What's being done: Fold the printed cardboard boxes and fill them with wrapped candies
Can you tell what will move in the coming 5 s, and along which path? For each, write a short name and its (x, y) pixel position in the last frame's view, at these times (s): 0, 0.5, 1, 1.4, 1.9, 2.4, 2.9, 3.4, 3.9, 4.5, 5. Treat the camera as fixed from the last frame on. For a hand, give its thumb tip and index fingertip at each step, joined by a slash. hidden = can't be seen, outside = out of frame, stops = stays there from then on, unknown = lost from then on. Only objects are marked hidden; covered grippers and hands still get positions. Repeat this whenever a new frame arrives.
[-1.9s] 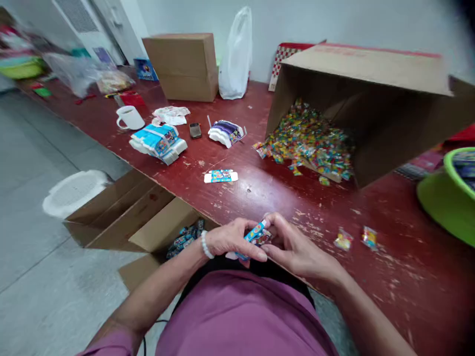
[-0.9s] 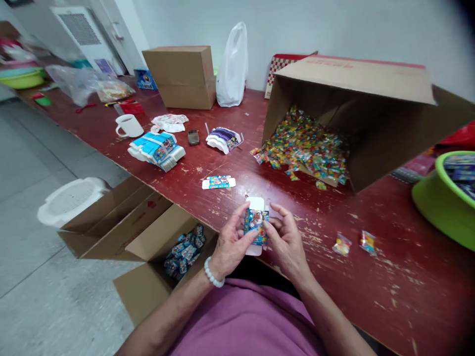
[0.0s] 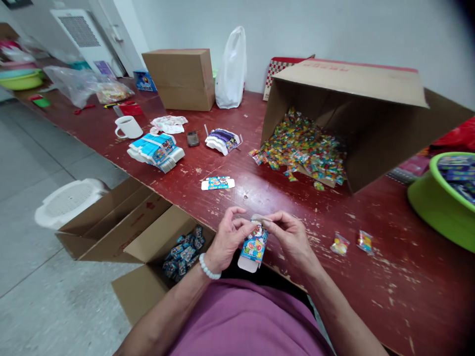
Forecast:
small blue printed box: (254, 244) (252, 242) (252, 243) (250, 246) (237, 223) (239, 214) (255, 240) (255, 240) (249, 238) stops
wrapped candy: (292, 177) (292, 177) (292, 177) (292, 177) (287, 177) (268, 219) (268, 226) hidden hidden hidden hidden
left hand: (256, 225)/(246, 215) (253, 216)/(266, 219) (255, 220)/(266, 219) (253, 218)/(264, 218) (243, 213)/(241, 208) (241, 209)/(233, 205) (258, 252)/(257, 235) (266, 252)/(266, 231) (250, 219)/(256, 221) (250, 218)/(259, 214) (250, 216)/(262, 216)
right hand: (263, 222)/(264, 224) (261, 229)/(261, 230) (262, 226)/(261, 230) (257, 230)/(254, 234) (288, 180)/(287, 177) (273, 220)/(271, 220) (270, 219)/(271, 218) (265, 230)/(259, 230) (259, 228)/(257, 232) (257, 227)/(255, 230) (255, 225)/(254, 230)

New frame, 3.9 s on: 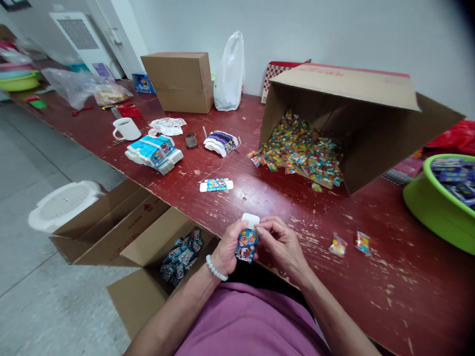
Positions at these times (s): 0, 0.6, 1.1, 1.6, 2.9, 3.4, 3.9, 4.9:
small blue printed box: (216, 185) (216, 185) (216, 185) (216, 185) (230, 213) (242, 234) (246, 234) (251, 223)
left hand: (249, 221)/(254, 222) (249, 220)/(257, 216) (248, 218)/(260, 217) (243, 217)/(247, 214) (234, 212)/(228, 214) (257, 243)/(254, 239) (257, 261)/(254, 243) (264, 235)/(263, 238)
right hand: (257, 229)/(256, 234) (256, 228)/(253, 231) (253, 227)/(252, 231) (241, 249)/(237, 218) (254, 221)/(251, 213) (251, 228)/(251, 227) (252, 242)/(253, 239) (258, 221)/(253, 217)

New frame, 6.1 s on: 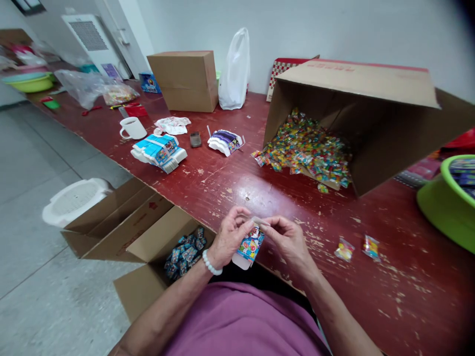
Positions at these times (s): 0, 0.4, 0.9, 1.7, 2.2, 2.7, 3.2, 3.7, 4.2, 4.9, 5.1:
small blue printed box: (250, 245) (247, 242) (251, 241) (241, 210) (235, 224) (246, 227) (267, 235) (250, 225) (258, 234) (252, 238) (251, 241)
yellow wrapped candy: (323, 189) (323, 189) (323, 189) (320, 186) (303, 196) (282, 213) (280, 216) (277, 220) (270, 226) hidden hidden
left hand: (256, 223)/(251, 217) (249, 214)/(264, 223) (253, 216)/(270, 229) (243, 199)/(239, 196) (239, 221)/(238, 207) (245, 232)/(246, 218) (267, 246)/(268, 229) (251, 232)/(249, 218) (263, 251)/(256, 232) (251, 220)/(262, 221) (251, 220)/(261, 219)
right hand: (261, 225)/(261, 225) (261, 228)/(258, 235) (259, 226)/(258, 230) (314, 188)/(319, 182) (303, 195)/(302, 188) (283, 207)/(289, 206) (265, 219)/(271, 218) (282, 221)/(280, 216) (274, 223)/(277, 224) (275, 222)/(273, 218) (265, 232)/(261, 231)

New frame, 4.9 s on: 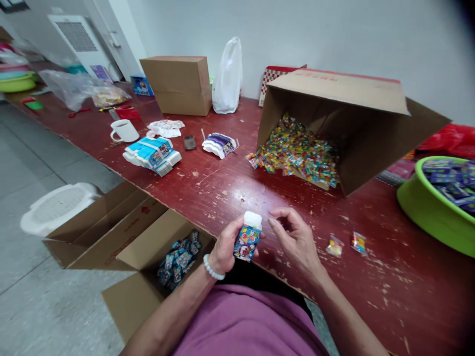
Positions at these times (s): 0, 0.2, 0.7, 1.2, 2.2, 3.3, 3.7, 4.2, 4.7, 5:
small blue printed box: (248, 238) (246, 240) (247, 243) (245, 246) (246, 248) hidden hidden hidden hidden hidden
bundle of flat blue boxes: (148, 152) (148, 152) (148, 152) (148, 152) (148, 152) (148, 152) (148, 152) (153, 152) (163, 146) (187, 161)
left hand: (246, 220)/(257, 221) (246, 221)/(256, 219) (250, 222)/(256, 216) (245, 216)/(258, 215) (247, 226)/(253, 218) (174, 229)/(171, 223) (150, 207)/(147, 200) (160, 160)/(139, 139) (166, 163)/(146, 130) (191, 181)/(175, 147)
right hand: (269, 221)/(267, 218) (260, 231)/(256, 230) (256, 234)/(256, 236) (255, 233)/(254, 238) (245, 246)/(247, 232) (228, 234)/(230, 216) (228, 233)/(226, 225) (229, 231)/(225, 226) stops

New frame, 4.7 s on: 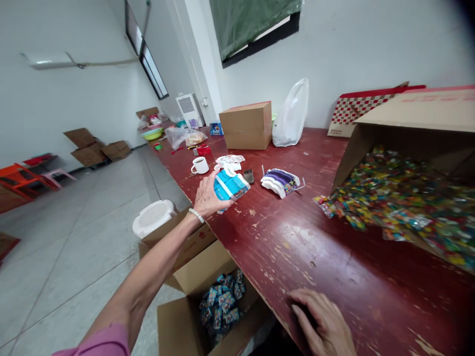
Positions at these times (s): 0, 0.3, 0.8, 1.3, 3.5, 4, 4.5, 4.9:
bundle of flat blue boxes: (231, 185) (256, 210) (317, 271) (337, 305) (311, 266) (315, 270) stops
left hand: (231, 201)/(219, 171) (259, 236)/(245, 193) (282, 246)/(323, 270) (343, 328)/(323, 265) (309, 264)/(295, 239) (307, 263)/(308, 255) (312, 267)/(311, 258) (309, 262)/(313, 260)
right hand: (296, 307)/(290, 300) (297, 307)/(292, 297) (394, 330)/(342, 277) (366, 332)/(351, 288) unknown

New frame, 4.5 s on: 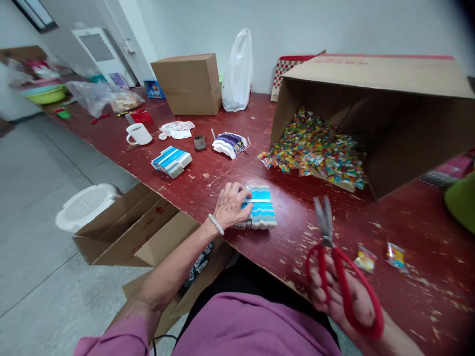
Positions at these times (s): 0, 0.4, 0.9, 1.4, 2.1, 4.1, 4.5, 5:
red-handled scissors: hidden (281, 243) (277, 237) (275, 234) (277, 229) hidden hidden hidden
left hand: (250, 204)/(250, 199) (248, 202)/(252, 200) (249, 206)/(252, 200) (251, 206)/(252, 200) (252, 204)/(252, 198) (247, 204)/(249, 186) stops

